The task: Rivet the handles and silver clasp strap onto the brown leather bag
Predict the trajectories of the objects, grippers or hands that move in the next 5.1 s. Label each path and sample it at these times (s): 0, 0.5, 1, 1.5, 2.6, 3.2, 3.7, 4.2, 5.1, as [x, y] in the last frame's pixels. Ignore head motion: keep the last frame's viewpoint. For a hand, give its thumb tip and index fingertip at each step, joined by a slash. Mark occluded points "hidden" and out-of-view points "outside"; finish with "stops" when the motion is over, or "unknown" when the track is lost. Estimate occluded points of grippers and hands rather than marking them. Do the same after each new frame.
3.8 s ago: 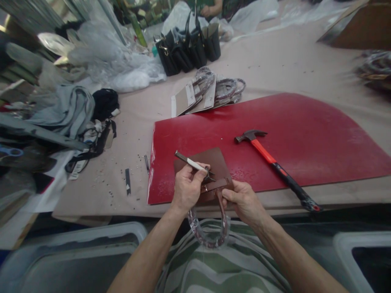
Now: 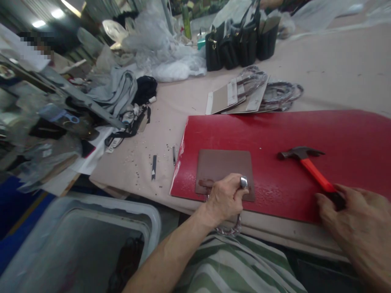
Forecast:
claw hammer with orange and black handle: [327, 186] [327, 187] [328, 193] [328, 209] [339, 209] outside hidden hidden [320, 199]
two-pronged metal punch with white band: [244, 183] [237, 184] [244, 185] [246, 182] [241, 185] [248, 183] [252, 183] [250, 183] [203, 154]
left hand: [244, 188]/[248, 188] [243, 188]/[247, 188] [245, 189]/[251, 189] [245, 189]/[251, 189] [244, 190]/[249, 191] [247, 190]/[253, 191] [247, 191]/[256, 190] [246, 190]/[253, 191] [213, 160]/[215, 159]
right hand: [319, 191]/[332, 187] [323, 186]/[330, 189] [319, 189]/[327, 195] [307, 204]/[309, 207] [323, 203]/[330, 223] [375, 229]/[387, 254] unknown

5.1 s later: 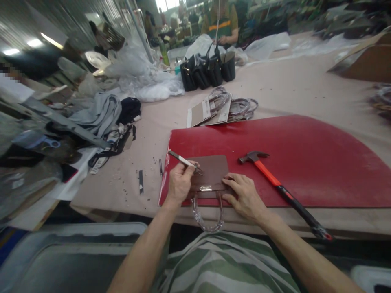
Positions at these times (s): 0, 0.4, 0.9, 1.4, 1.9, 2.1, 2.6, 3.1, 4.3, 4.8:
two-pronged metal punch with white band: [184, 160] [142, 168] [135, 174] stops
flat black metal punch: [141, 181] [141, 181] [141, 181] [141, 181] [141, 181] [141, 181] [141, 181] [141, 181] [146, 176] [145, 175]
left hand: [193, 164]/[195, 164] [145, 174]/[143, 178] [175, 182]/[176, 183] [192, 193]/[195, 192] [185, 193]/[192, 195] [184, 193]/[191, 195] [185, 193]/[193, 193] [191, 195]/[197, 191] [148, 174]/[144, 178] [148, 174]/[144, 172]
right hand: [225, 192]/[222, 182] [225, 187]/[222, 183] [223, 187]/[219, 186] [228, 188]/[224, 185] [225, 190]/[220, 191] [223, 190]/[217, 190] [227, 189]/[221, 195] [223, 188]/[218, 179] stops

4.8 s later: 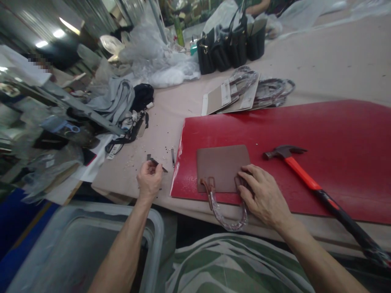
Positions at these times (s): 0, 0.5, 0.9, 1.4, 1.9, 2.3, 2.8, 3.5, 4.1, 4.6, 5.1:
flat black metal punch: [158, 165] [154, 171] [154, 169] [157, 168] [207, 176] [208, 178] [211, 178] [213, 174] stops
left hand: [161, 164]/[156, 162] [160, 170]/[159, 168] [160, 169]/[156, 165] [165, 171]/[162, 168] [213, 180]/[211, 175] [215, 181]/[212, 177] [219, 182]/[215, 178] [220, 178]/[219, 176] [221, 179]/[220, 177] stops

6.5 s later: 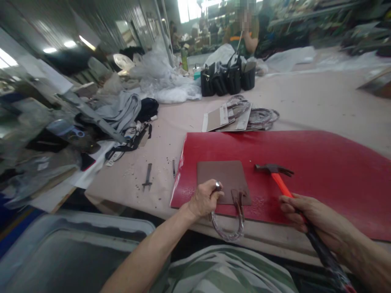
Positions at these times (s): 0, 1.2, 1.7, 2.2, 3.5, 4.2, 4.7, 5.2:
claw hammer with orange and black handle: [293, 203] hidden hidden [293, 191] stops
flat black metal punch: [218, 186] hidden hidden [218, 186] [209, 189] [205, 192] [214, 193] [215, 193]

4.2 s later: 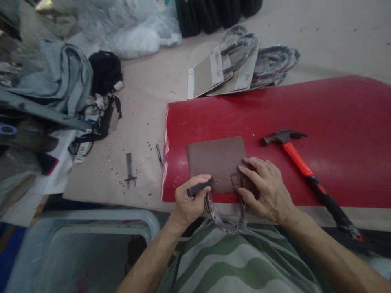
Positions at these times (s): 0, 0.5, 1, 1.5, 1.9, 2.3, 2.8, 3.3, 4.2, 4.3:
claw hammer with orange and black handle: [309, 174] [309, 174] [309, 174] [309, 174] [309, 174] [311, 181] outside [330, 233] [332, 190] [332, 190]
flat black metal punch: [199, 187] [211, 187] [213, 187] [217, 182] [218, 178] [221, 174] [223, 173] [225, 176] [221, 176] [205, 168]
left hand: [208, 186]/[209, 181] [218, 187]/[220, 183] [219, 186]/[222, 182] [222, 182]/[226, 180] [222, 182]/[226, 179] [223, 180]/[226, 178] [223, 180]/[227, 176] [224, 181]/[227, 178] [223, 180]/[226, 178] [210, 172]/[210, 169]
right hand: [240, 187]/[238, 169] [240, 188]/[239, 169] [240, 187]/[239, 169] [240, 188]/[239, 169] [254, 185]/[254, 170] [304, 179]/[312, 184] [369, 227]/[362, 233] [326, 249]/[343, 246] [239, 184]/[237, 165] [234, 185]/[231, 167]

